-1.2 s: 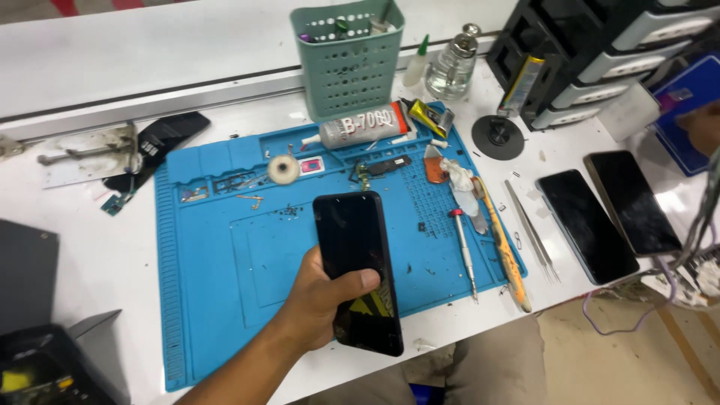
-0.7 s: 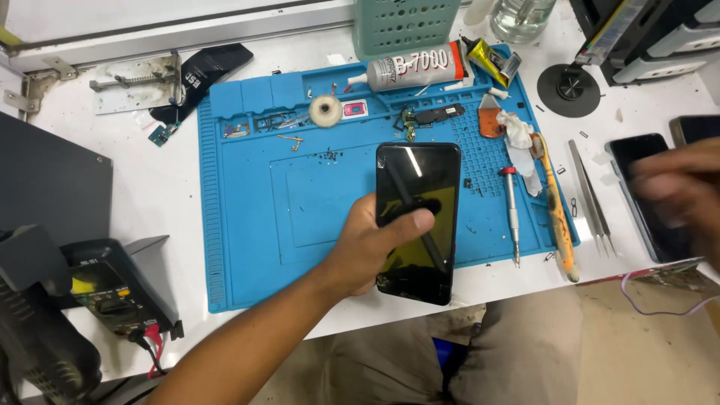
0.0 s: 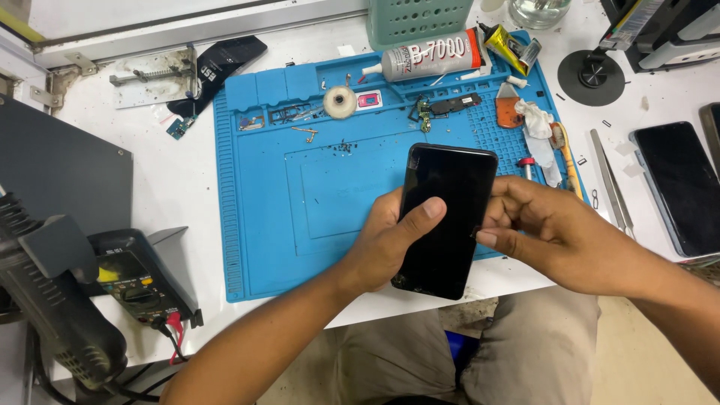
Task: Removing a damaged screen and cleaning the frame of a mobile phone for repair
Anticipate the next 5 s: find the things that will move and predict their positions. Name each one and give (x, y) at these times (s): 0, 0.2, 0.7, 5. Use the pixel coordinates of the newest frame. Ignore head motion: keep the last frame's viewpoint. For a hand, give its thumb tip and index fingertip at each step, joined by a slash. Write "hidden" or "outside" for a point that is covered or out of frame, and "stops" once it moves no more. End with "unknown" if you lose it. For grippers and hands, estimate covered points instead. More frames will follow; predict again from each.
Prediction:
black smartphone with cracked screen: (444, 220) (447, 224) (441, 240) (450, 231)
left hand: (440, 202)/(442, 211) (462, 224)/(455, 212) (461, 239)/(447, 231) (476, 205)/(477, 200)
right hand: (483, 236)/(487, 233) (479, 238)/(498, 236) (477, 249)/(482, 254) unknown

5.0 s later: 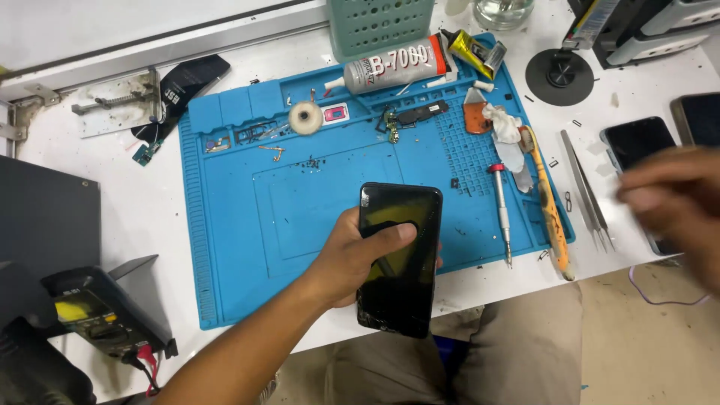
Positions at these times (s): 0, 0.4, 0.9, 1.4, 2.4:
black smartphone with cracked screen: (399, 259) (401, 270) (402, 273) (403, 277) (391, 316)
left hand: (422, 232)/(428, 224) (420, 245)/(421, 235) (424, 255)/(427, 242) (425, 257)/(424, 249) (423, 291)/(442, 280)

